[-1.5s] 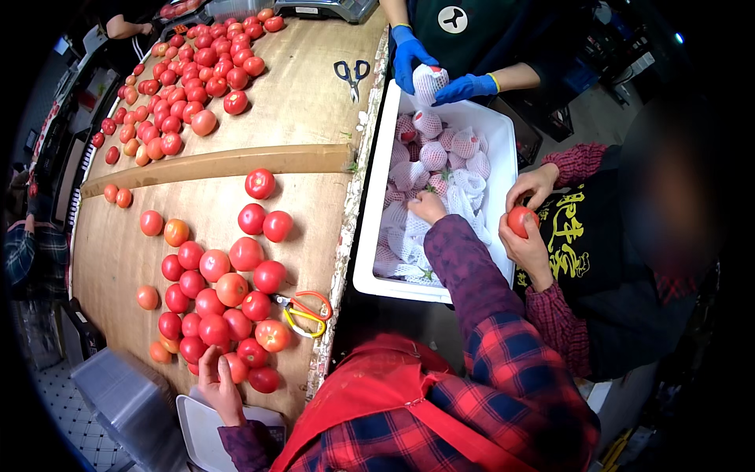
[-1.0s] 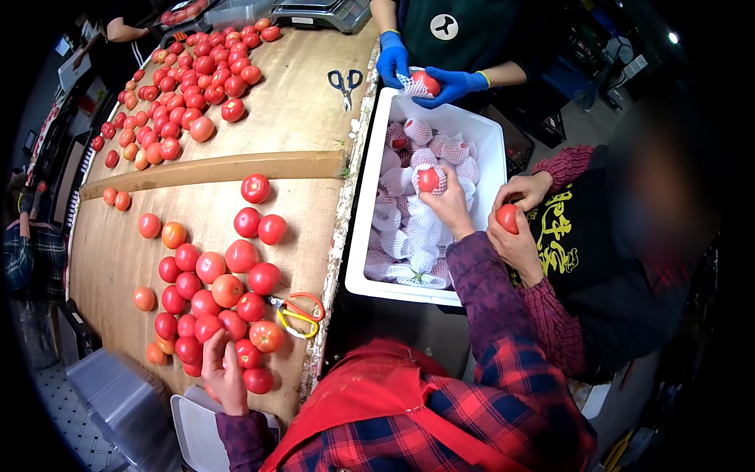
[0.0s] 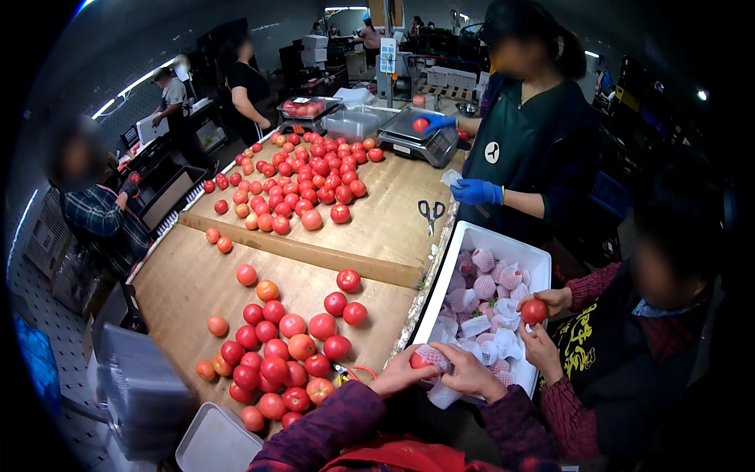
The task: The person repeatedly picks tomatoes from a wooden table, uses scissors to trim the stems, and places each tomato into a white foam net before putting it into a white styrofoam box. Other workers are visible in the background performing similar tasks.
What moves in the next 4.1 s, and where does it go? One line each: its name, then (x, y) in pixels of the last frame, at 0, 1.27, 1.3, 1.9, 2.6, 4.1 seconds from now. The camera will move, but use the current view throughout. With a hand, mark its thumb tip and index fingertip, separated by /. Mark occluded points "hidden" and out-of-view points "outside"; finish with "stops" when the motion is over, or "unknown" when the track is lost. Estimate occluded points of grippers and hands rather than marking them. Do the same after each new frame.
red tomato: (423, 361) (377, 371) (376, 372) (380, 390) (372, 393) (389, 403)
left hand: (437, 369)/(432, 352) (354, 352)/(384, 358) (353, 353)/(383, 358) (365, 369)/(390, 378) (349, 377)/(384, 384) (375, 404)/(365, 400)
right hand: (443, 377)/(434, 345) (520, 289)/(533, 279) (521, 290)/(536, 278) (374, 385)/(372, 370) (390, 400)/(395, 377) (393, 416)/(383, 388)

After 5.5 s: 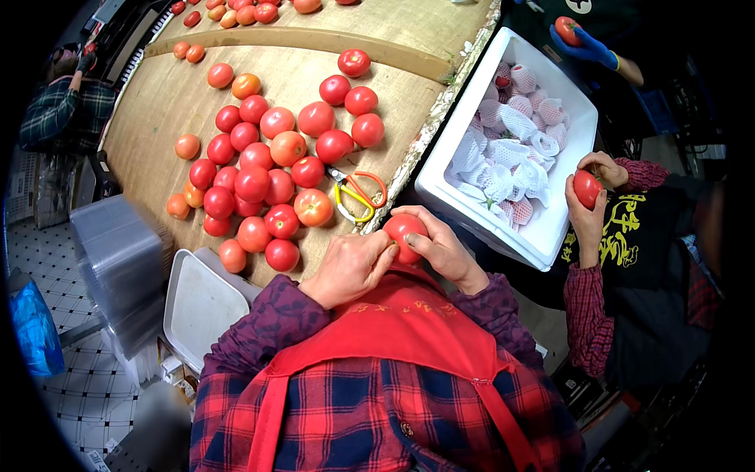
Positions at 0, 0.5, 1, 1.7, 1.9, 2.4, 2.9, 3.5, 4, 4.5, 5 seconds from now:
red tomato: (403, 237) (415, 238) (405, 239) (402, 253) (392, 234) (315, 226) (307, 229) (313, 235) (319, 236) (312, 239) (313, 241)
scissors with yellow and orange handles: (352, 190) (352, 190) (352, 190) (352, 190) (352, 190) (343, 185) (403, 242) (390, 245) (398, 249) (401, 244) (394, 249)
left hand: (393, 252)/(383, 251) (367, 233)/(363, 243) (393, 259)/(386, 251) (364, 234)/(359, 231) (394, 271)/(375, 200) (333, 244)/(318, 200) (338, 247)/(305, 195) (340, 249)/(312, 199) (346, 254)/(321, 205) (342, 259)/(312, 211) (345, 257)/(311, 211)
right hand: (407, 238)/(393, 215) (430, 226)/(400, 216) (416, 232)/(393, 221) (413, 235)/(388, 230) (414, 216)/(380, 214) (354, 194)/(352, 174) (406, 258)/(398, 220) (395, 261)/(390, 228) (396, 261)/(396, 237) (400, 257)/(398, 231) (392, 266)/(391, 233)

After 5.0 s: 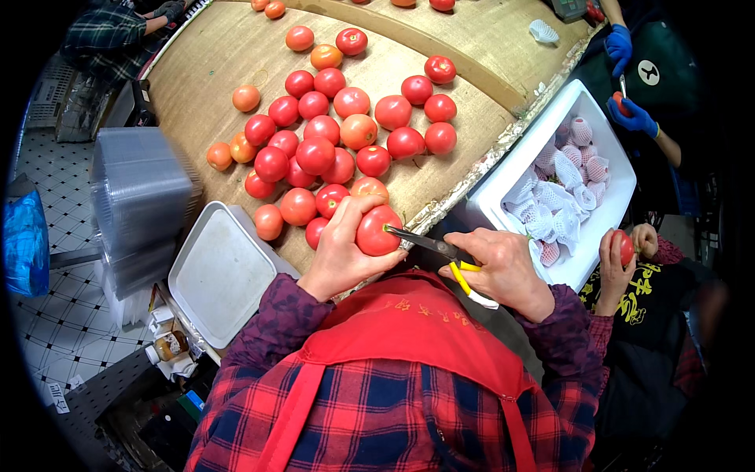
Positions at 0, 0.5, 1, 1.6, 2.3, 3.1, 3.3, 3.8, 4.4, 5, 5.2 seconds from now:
red tomato: (377, 230) (376, 228) (330, 201) (290, 119) stops
scissors with yellow and orange handles: (455, 258) (458, 253) (429, 205) (438, 198) stops
red tomato: hidden hidden hidden hidden hidden hidden hidden hidden (526, 196) (465, 240) (443, 206)
white foam net: hidden hidden hidden hidden hidden hidden hidden hidden (522, 191) (461, 232) (524, 209)
left hand: (400, 254)/(382, 200) (400, 254)/(380, 203) (328, 197)/(329, 174) (284, 134)/(277, 105) (272, 151)/(265, 128) (277, 164)/(276, 149) (276, 170)/(277, 157) (268, 175)/(270, 164) (463, 222)/(480, 209) (471, 257)/(489, 211) (454, 206)/(451, 186)
right hand: (445, 274)/(453, 243) (445, 266)/(453, 240) (436, 216)/(443, 210) (534, 164)/(535, 153) (560, 195)/(562, 195) (508, 176)/(518, 183) (498, 172)/(512, 183) (505, 189)/(515, 192) (551, 189)/(532, 172) (486, 217)/(478, 228) (544, 209)/(533, 215)

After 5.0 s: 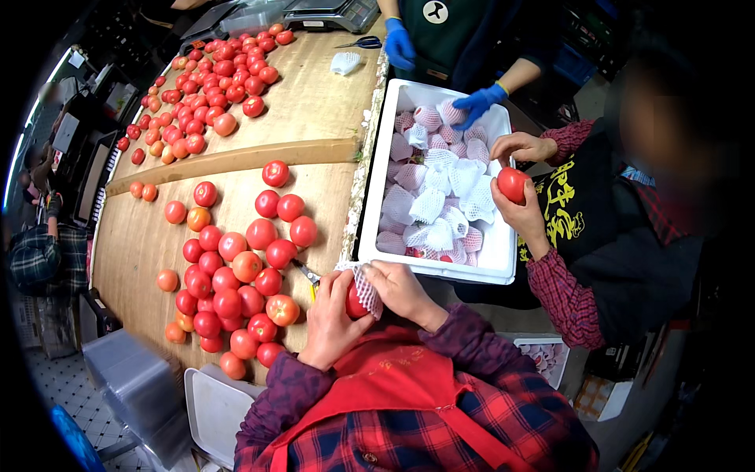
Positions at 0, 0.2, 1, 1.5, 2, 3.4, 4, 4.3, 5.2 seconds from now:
scissors with yellow and orange handles: (313, 278) (313, 278) (313, 278) (313, 278) (313, 278) (313, 278) (313, 278) (313, 278) (311, 295)
red tomato: (359, 300) (317, 291) (323, 306) (340, 312) (429, 238) hidden hidden hidden hidden
white foam net: (366, 289) (412, 228) (430, 213) (430, 213) (430, 213) (430, 213) (430, 213) hidden hidden
left hand: (371, 309)/(352, 270) (319, 288)/(318, 269) (294, 295)/(338, 290) (336, 304)/(340, 298) (352, 289)/(363, 280) (289, 314)/(293, 305) (322, 317)/(324, 309) (332, 318)/(323, 303) (347, 297)/(333, 297)
right hand: (367, 269)/(371, 280) (422, 218)/(418, 229) (322, 329)/(309, 280) (343, 340)/(333, 288) (436, 241)/(422, 222) (395, 275)/(394, 269) (387, 252)/(386, 244) (419, 237)/(423, 230) (421, 252)/(431, 241)

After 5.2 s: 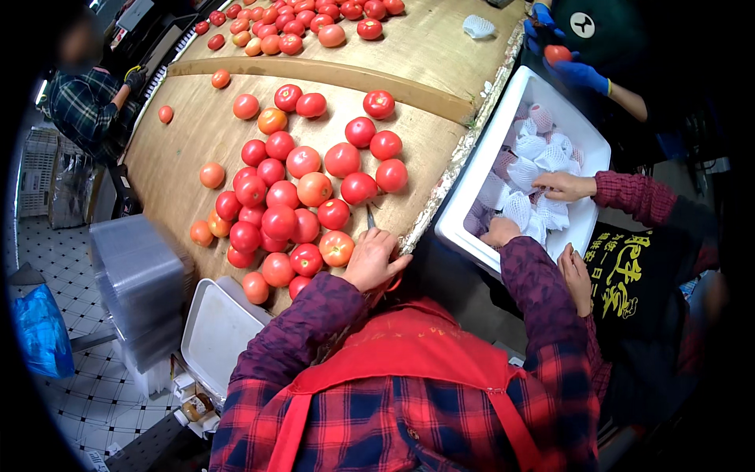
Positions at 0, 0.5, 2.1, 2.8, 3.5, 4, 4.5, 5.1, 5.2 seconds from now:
scissors with yellow and orange handles: (377, 245) hidden hidden (339, 292) stops
red tomato: hidden hidden (494, 251) (437, 280) (413, 275) (406, 265) (366, 257) (401, 269) (404, 269)
white foam net: hidden hidden (495, 256) (444, 280) (432, 278) (443, 273) hidden hidden hidden
left hand: (407, 259)/(392, 253) (384, 305)/(372, 302) (440, 268)/(445, 257) (431, 291)/(434, 261) (409, 273)/(433, 255) (421, 280)/(414, 247) (349, 235)/(387, 238) (374, 251)/(380, 249) (378, 257)/(377, 246)
right hand: (483, 241)/(494, 234) (478, 239)/(480, 235) (494, 264)/(486, 232) (437, 275)/(442, 249) (463, 264)/(457, 257) (473, 270)/(471, 263) (490, 242)/(492, 223) (389, 295)/(399, 242) (391, 296)/(402, 243)

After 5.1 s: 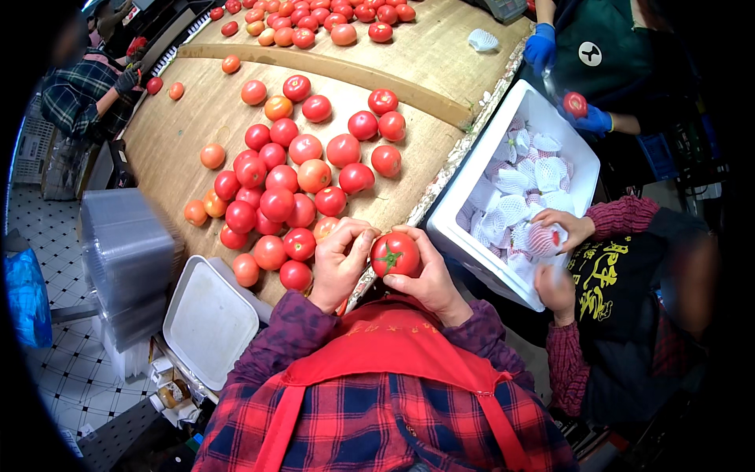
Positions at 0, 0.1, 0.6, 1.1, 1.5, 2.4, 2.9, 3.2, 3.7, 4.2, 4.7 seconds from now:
red tomato: (395, 255) (398, 256) (397, 256) (394, 269) (398, 275) (404, 288) (398, 290) (395, 293) (423, 265) (406, 271) (416, 264)
left hand: (371, 235)/(376, 234) (375, 241)/(374, 231) (387, 252)/(390, 236) (380, 264)/(372, 263) (385, 275)/(377, 277) (396, 278)/(405, 258) (384, 285)/(376, 286) (383, 295)/(380, 295) (363, 287)/(358, 293) (390, 267)/(377, 279) (400, 301)/(384, 299)
right hand: (382, 279)/(394, 230) (384, 280)/(397, 231) (384, 281)/(400, 234) (387, 296)/(393, 249) (392, 302)/(390, 251) (414, 276)/(395, 279) (392, 304)/(383, 278) (393, 317)/(383, 278) (413, 288)/(413, 246) (401, 293)/(406, 248) (406, 285)/(418, 239)

